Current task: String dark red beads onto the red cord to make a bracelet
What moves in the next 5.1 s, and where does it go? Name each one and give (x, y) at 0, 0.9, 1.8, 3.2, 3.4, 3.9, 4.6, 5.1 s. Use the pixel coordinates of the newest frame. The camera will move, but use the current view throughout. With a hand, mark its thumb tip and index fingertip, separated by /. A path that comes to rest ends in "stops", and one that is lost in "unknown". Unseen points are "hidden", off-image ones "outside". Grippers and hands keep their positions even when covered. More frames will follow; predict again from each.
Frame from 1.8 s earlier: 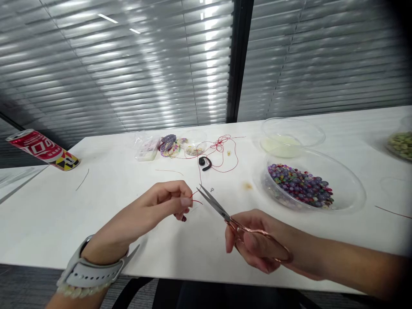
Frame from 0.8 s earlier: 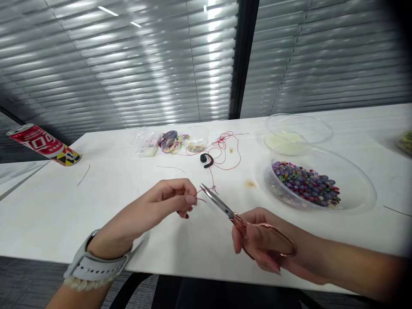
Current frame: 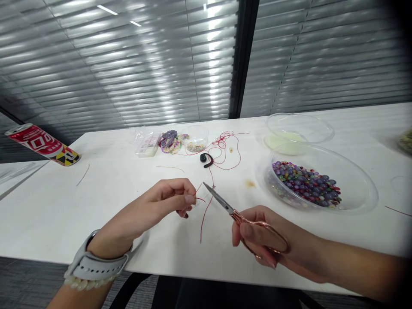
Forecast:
rose-gold scissors: (242, 221) (235, 194) (237, 197) stops
dark red bead bracelet on red cord: (185, 213) (206, 174) (226, 189) (225, 191) (224, 187) (224, 190) (227, 193) (231, 187)
left hand: (197, 198)/(192, 208) (212, 155)/(213, 163) (232, 168)/(234, 177) (224, 170)/(226, 173) (222, 170)/(225, 173) (222, 169)/(224, 173) (224, 168)/(225, 175) (226, 169)/(227, 178)
right hand: (231, 225)/(236, 247) (239, 194)/(230, 197) (230, 170)/(222, 165) (221, 179)/(222, 177) (224, 176)/(224, 178) (221, 175)/(220, 179) (232, 167)/(236, 176) (229, 166)/(224, 173)

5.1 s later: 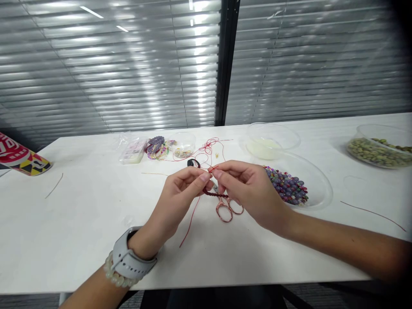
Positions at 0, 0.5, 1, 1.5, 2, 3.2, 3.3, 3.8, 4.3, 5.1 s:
dark red bead bracelet on red cord: (216, 191) (216, 193) (215, 190) (217, 195) (214, 197) (209, 195) (209, 198) (204, 175) (206, 182) (212, 197)
left hand: (210, 174)/(212, 182) (212, 174)/(213, 184) (208, 174)/(207, 184) (214, 182)/(212, 193) (214, 183)/(212, 194) (205, 171)/(204, 182) (205, 172)/(204, 181) (190, 164)/(189, 169) (195, 164)/(192, 172) (214, 180)/(208, 177)
right hand: (213, 172)/(209, 178) (216, 181)/(205, 182) (217, 182)/(213, 178) (221, 186)/(215, 190) (213, 196)/(219, 196) (216, 180)/(218, 189) (217, 181)/(217, 190) (230, 172)/(234, 187) (226, 160)/(228, 173) (215, 178)/(214, 180)

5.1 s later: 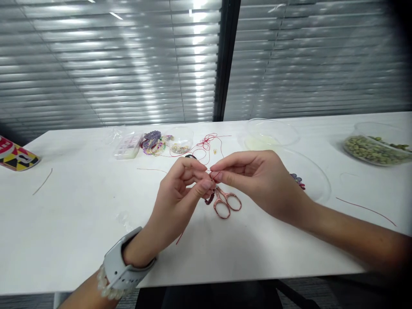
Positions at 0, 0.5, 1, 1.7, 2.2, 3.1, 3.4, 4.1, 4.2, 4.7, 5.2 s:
dark red bead bracelet on red cord: (210, 195) (211, 196) (207, 188) (208, 194) (214, 200) (213, 202) (213, 201) (194, 170) (189, 170) (207, 190) (210, 195)
left hand: (212, 177)/(206, 174) (213, 176)/(211, 180) (208, 171)/(207, 176) (210, 173)/(208, 178) (206, 183)/(209, 191) (213, 182)/(212, 190) (213, 181)/(211, 189) (161, 153)/(156, 158) (162, 153)/(157, 158) (199, 167)/(197, 178) (204, 172)/(202, 181)
right hand: (214, 175)/(212, 177) (219, 178)/(207, 185) (209, 171)/(207, 174) (210, 179)/(203, 176) (221, 191)/(212, 200) (218, 195)/(214, 200) (214, 187)/(214, 201) (233, 150)/(235, 161) (234, 148)/(235, 159) (219, 157)/(226, 173) (213, 180)/(222, 173)

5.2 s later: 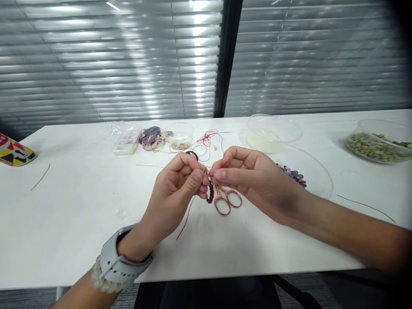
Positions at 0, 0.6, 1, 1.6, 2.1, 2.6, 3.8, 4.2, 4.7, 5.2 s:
dark red bead bracelet on red cord: (210, 191) (215, 195) (215, 194) (217, 198) (216, 199) (215, 198) (211, 204) (208, 189) (196, 169) (211, 185)
left hand: (205, 168)/(202, 177) (215, 173)/(207, 170) (213, 173)/(204, 175) (216, 178)/(203, 179) (215, 178)/(206, 178) (214, 175)/(203, 177) (218, 180)/(207, 185) (205, 170)/(192, 172) (170, 148)/(158, 154) (200, 162)/(188, 165)
right hand: (214, 177)/(223, 170) (213, 179)/(208, 180) (211, 183)/(207, 184) (212, 188)/(214, 186) (213, 172)/(218, 175) (216, 183)/(207, 185) (215, 188)/(224, 200) (225, 170)/(232, 182) (232, 160)/(240, 171) (220, 159)/(225, 171)

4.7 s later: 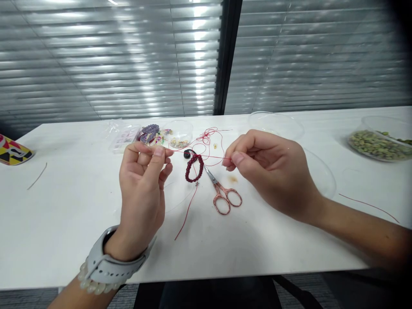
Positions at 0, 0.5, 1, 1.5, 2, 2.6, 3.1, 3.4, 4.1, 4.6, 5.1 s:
dark red bead bracelet on red cord: (194, 168) (210, 185) (208, 181) (214, 186) (221, 200) (213, 200) (211, 204) (213, 199) (215, 191) (215, 204) (216, 198)
left hand: (166, 147)/(154, 153) (198, 161)/(186, 164) (203, 163)/(197, 155) (213, 174)/(216, 168) (220, 181)/(222, 190) (217, 185)/(217, 196) (216, 190)/(222, 197) (217, 188)/(221, 188) (219, 183)/(221, 188) (220, 183)/(223, 191) (213, 174)/(218, 183)
right hand: (231, 159)/(240, 171) (219, 158)/(223, 171) (217, 165)/(216, 159) (218, 167)/(217, 154) (216, 172)/(208, 177) (218, 179)/(209, 188) (218, 195)/(209, 196) (214, 180)/(209, 189) (219, 177)/(216, 184) (221, 185)/(219, 194) (220, 181)/(220, 187)

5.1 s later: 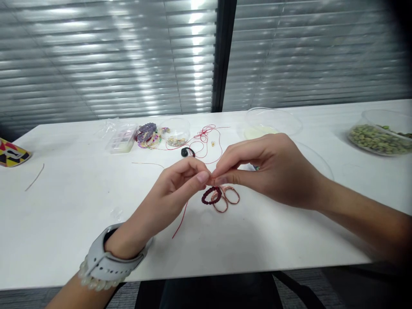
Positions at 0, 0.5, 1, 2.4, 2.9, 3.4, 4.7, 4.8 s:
dark red bead bracelet on red cord: (211, 196) (211, 194) (211, 196) (202, 190) (202, 191) (203, 192) stops
left hand: (208, 172)/(213, 181) (216, 180)/(217, 184) (209, 171)/(211, 181) (202, 166)/(200, 179) (203, 166)/(201, 179) (203, 165)/(200, 177) (203, 169)/(204, 179) (204, 170)/(204, 179)
right hand: (215, 179)/(215, 185) (214, 177)/(217, 187) (209, 173)/(209, 177) (206, 172)/(202, 176) (212, 165)/(207, 165) (208, 172)/(197, 174) (206, 177)/(201, 185) (206, 180)/(202, 185)

